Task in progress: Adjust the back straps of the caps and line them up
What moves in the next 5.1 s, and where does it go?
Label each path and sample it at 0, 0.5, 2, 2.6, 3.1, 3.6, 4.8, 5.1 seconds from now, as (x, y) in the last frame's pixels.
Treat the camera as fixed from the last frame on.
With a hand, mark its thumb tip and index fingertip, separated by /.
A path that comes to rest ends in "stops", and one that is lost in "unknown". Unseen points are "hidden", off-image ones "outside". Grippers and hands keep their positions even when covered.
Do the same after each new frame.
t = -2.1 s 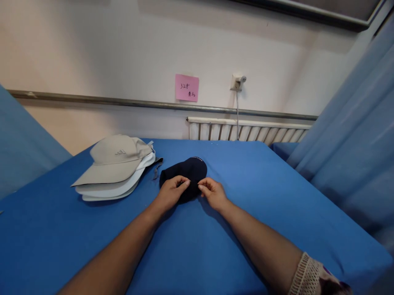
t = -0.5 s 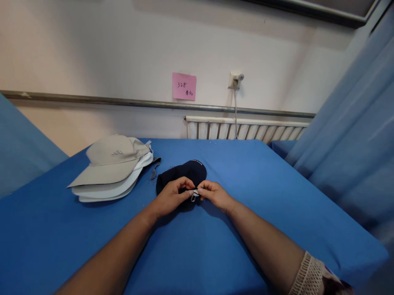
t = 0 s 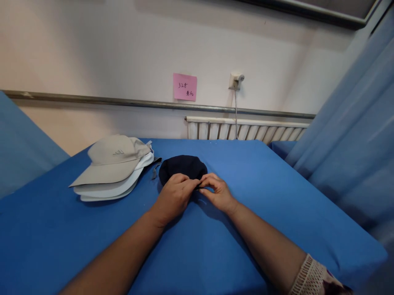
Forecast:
left hand: (194, 189)/(201, 186) (191, 198)/(193, 203) (193, 197)/(190, 197) (194, 199)/(194, 197) (193, 202)/(196, 196) (198, 198)/(197, 203) (193, 204)/(200, 199) (193, 203)/(195, 204)
right hand: (200, 190)/(200, 190) (201, 201)/(198, 202) (199, 199)/(204, 189) (201, 196)/(202, 195) stops

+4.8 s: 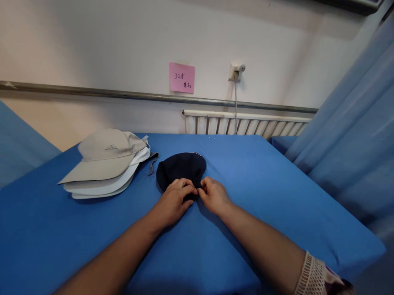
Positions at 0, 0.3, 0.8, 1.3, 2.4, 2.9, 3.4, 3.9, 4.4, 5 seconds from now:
left hand: (191, 201)/(198, 196) (191, 200)/(193, 201) (194, 199)/(196, 198) (192, 197)/(194, 195) (192, 192)/(192, 195) (189, 191)/(189, 193) (196, 198)/(194, 190) (189, 187)/(191, 189) stops

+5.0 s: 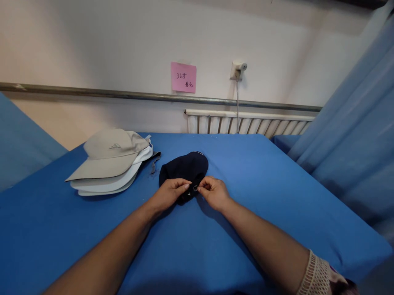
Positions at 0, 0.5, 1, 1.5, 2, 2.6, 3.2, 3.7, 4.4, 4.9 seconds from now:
navy baseball cap: (185, 170) (185, 171) (184, 170) (183, 171) (187, 172) (189, 176) (190, 176) (191, 178) (190, 182) (191, 183)
left hand: (192, 186)/(194, 188) (192, 186)/(191, 184) (192, 187)/(191, 181) (191, 193)/(197, 184) (192, 201)/(202, 196) (181, 186)/(183, 183) (181, 183)/(185, 180) (182, 177)/(185, 174) stops
right hand: (200, 188)/(200, 190) (201, 186)/(198, 182) (205, 187)/(199, 183) (201, 192)/(199, 191) (213, 185)/(207, 184) (207, 187)/(201, 187) (200, 190)/(204, 194) (199, 188)/(206, 183) (212, 178)/(210, 182) (201, 188)/(203, 189)

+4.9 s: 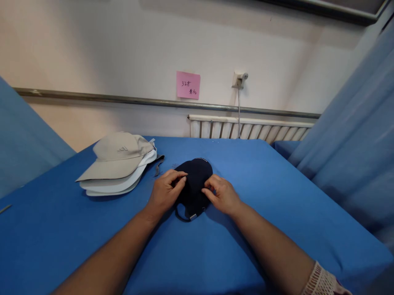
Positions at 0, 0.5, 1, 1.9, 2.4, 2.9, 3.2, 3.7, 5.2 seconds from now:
navy baseball cap: (194, 185) (197, 188) (197, 190) (200, 191) (198, 191) (196, 197) (200, 194) (197, 194) (195, 211)
left hand: (185, 178)/(188, 176) (187, 180)/(191, 178) (188, 182)/(191, 180) (188, 194)/(182, 197) (183, 178)/(183, 182) (181, 174)/(182, 176) (190, 195)/(186, 195) (184, 183)/(180, 191) (176, 188)/(173, 190)
right hand: (204, 190)/(206, 192) (209, 181)/(211, 185) (205, 183)/(202, 181) (213, 177)/(207, 176) (213, 180)/(207, 176) (203, 189)/(200, 187) (211, 181)/(208, 180) (202, 197)/(202, 198) (202, 182)/(205, 184)

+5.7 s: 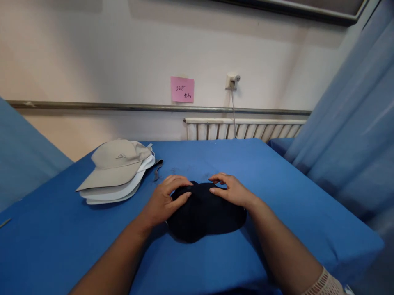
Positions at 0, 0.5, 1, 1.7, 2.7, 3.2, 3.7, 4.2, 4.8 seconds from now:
navy baseball cap: (202, 211) (202, 211) (191, 210) (199, 201) (196, 210) (196, 211) (197, 205) (197, 209) (199, 212)
left hand: (189, 193)/(193, 188) (187, 190)/(190, 186) (187, 190)/(189, 187) (186, 191)/(187, 188) (184, 216)/(182, 221) (182, 220)/(180, 224) (172, 210)/(169, 212) (182, 179)/(179, 175) (190, 175)/(186, 172)
right hand: (212, 190)/(208, 183) (213, 176)/(216, 182) (195, 221)/(190, 219) (185, 234)/(180, 239) (198, 203)/(205, 204) (197, 209)/(205, 207) (209, 187)/(211, 191) (217, 185)/(222, 194) (204, 188)/(208, 190)

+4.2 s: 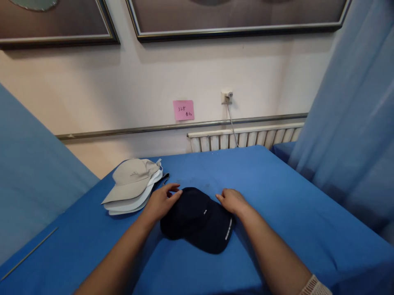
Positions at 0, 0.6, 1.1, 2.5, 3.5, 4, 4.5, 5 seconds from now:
left hand: (182, 191)/(181, 187) (189, 188)/(187, 185) (190, 188)/(187, 186) (197, 229)/(197, 223) (196, 213)/(198, 212) (188, 190)/(188, 190) (187, 186)/(184, 187) (183, 179)/(182, 178)
right hand: (216, 196)/(222, 203) (202, 199)/(206, 201) (203, 203)/(208, 205) (211, 195)/(214, 204) (208, 203)/(212, 210) (210, 202)/(213, 208) (207, 219)/(215, 225) (219, 221)/(228, 230)

